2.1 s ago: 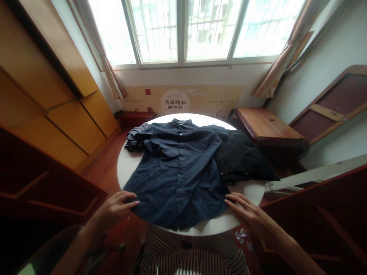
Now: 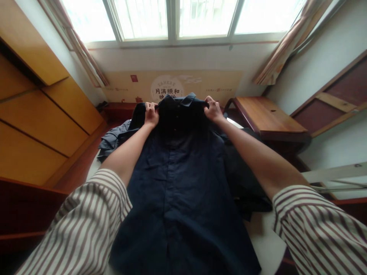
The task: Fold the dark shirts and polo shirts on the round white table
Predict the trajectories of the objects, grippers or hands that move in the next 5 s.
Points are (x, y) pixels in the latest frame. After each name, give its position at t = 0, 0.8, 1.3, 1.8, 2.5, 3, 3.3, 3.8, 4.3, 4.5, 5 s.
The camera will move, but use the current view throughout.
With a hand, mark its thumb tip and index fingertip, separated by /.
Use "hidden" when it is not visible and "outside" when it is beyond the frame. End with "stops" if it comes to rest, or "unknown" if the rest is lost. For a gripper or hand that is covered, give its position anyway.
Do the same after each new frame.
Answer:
navy short-sleeved button-up shirt: (174, 168) (173, 168) (172, 174) (173, 183) (176, 170) (176, 169) (176, 167) (176, 170) (176, 173) (176, 175) (177, 184)
left hand: (158, 109)/(158, 105) (146, 212)/(154, 199) (116, 240)/(130, 234) (126, 161)/(131, 160) (137, 130)/(134, 127) (137, 133)/(134, 130) (133, 127)/(130, 127) (150, 143)/(153, 137) (117, 259)/(128, 242) (105, 253)/(127, 244) (156, 216)/(158, 211)
right hand: (202, 106)/(201, 103) (243, 210)/(235, 193) (251, 245)/(237, 233) (224, 253)/(216, 241) outside/(162, 231) unknown

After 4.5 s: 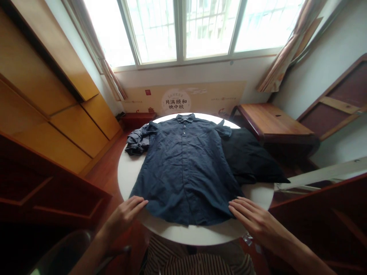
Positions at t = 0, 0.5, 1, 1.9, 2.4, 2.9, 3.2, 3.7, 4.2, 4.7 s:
left hand: (135, 209)/(150, 202) (170, 182)/(171, 181) (181, 154)/(180, 155) (182, 154)/(182, 155) (161, 133)/(163, 135) (150, 122)/(151, 126) (167, 137)/(168, 133) (170, 137)/(169, 132) (146, 191)/(153, 187) (123, 211)/(138, 208)
right hand: (242, 215)/(225, 210) (232, 147)/(231, 148) (223, 126)/(227, 125) (197, 132)/(201, 127) (191, 145)/(195, 137) (191, 145)/(195, 137) unknown

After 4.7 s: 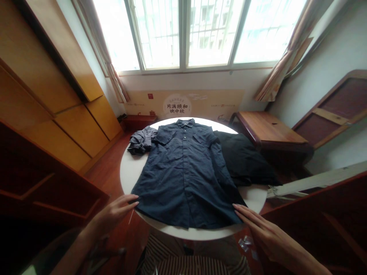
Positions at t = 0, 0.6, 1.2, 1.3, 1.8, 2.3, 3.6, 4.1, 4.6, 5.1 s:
navy short-sleeved button-up shirt: (185, 165) (184, 165) (184, 168) (184, 167) (184, 169) (184, 169) (185, 173) (189, 157) (187, 146) (187, 148)
left hand: (125, 207)/(139, 205) (129, 201)/(139, 200) (140, 219)/(152, 215) (148, 223)/(158, 220) (159, 226)/(166, 225) (148, 228)/(159, 225) (115, 210)/(126, 206) (110, 153)/(113, 149) (157, 119)/(156, 120) (173, 129)/(175, 128)
right hand: (258, 229)/(236, 213) (241, 217)/(225, 213) (226, 229)/(211, 219) (223, 227)/(206, 220) (214, 231)/(209, 226) (219, 254)/(206, 231) unknown

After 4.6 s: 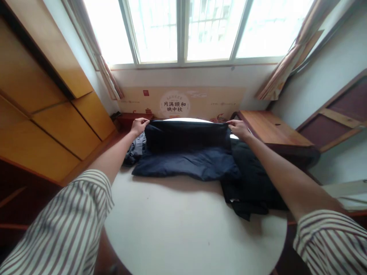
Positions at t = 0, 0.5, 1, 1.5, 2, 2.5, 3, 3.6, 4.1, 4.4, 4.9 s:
navy short-sleeved button-up shirt: (185, 153) (185, 155) (186, 154) (182, 153) (186, 174) (180, 177) (176, 185) (182, 187) (183, 192) (181, 196) (181, 190)
left hand: (150, 121)/(149, 122) (168, 134)/(171, 131) (166, 167)/(170, 156) (142, 168)/(152, 166) (113, 167)/(119, 161) (146, 141)/(142, 140) (144, 150)/(143, 146) (138, 227)/(146, 208) (108, 225)/(125, 219) (118, 202)/(121, 202) (138, 154)/(137, 157)
right hand: (227, 125)/(223, 125) (203, 136)/(202, 130) (216, 180)/(209, 164) (226, 171)/(217, 171) (272, 171)/(260, 165) (224, 137)/(226, 136) unknown

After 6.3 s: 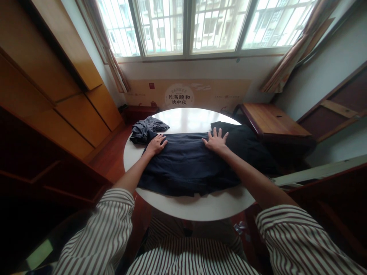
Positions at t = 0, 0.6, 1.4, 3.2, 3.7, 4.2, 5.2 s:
navy short-sleeved button-up shirt: (187, 163) (187, 163) (187, 162) (208, 156) (209, 158) (215, 159) (186, 160)
left hand: (167, 141)/(166, 138) (158, 181)/(163, 175) (145, 155)/(146, 155) (213, 193)/(228, 183) (205, 196)/(216, 184) (208, 186)/(212, 179) (170, 170)/(164, 159)
right hand: (202, 138)/(208, 132) (202, 189)/(190, 183) (184, 182)/(182, 178) (210, 139)/(209, 130) (222, 165)/(229, 142) (228, 146)/(232, 142) (196, 138)/(201, 136)

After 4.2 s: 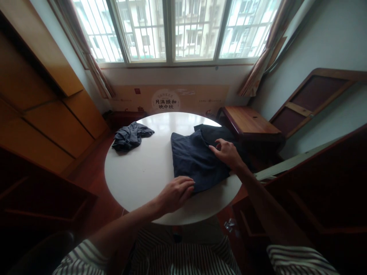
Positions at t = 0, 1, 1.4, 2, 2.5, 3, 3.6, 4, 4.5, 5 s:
navy short-sleeved button-up shirt: (198, 160) (170, 163) stops
left hand: (191, 187)/(195, 180) (154, 175)/(149, 164) (160, 191)/(167, 184) (163, 132)/(163, 135) (160, 133)/(159, 134) (158, 139)/(158, 134) (169, 156)/(168, 146) (164, 144)/(163, 139) (164, 141)/(163, 136) (164, 142)/(164, 135)
right hand: (209, 147)/(213, 143) (181, 141)/(185, 139) (185, 131)/(185, 131) (165, 175)/(163, 161) (170, 187)/(166, 171) (167, 149)/(166, 143) (170, 142)/(169, 137) (170, 142)/(170, 137) (169, 152)/(170, 144) (179, 180)/(177, 166)

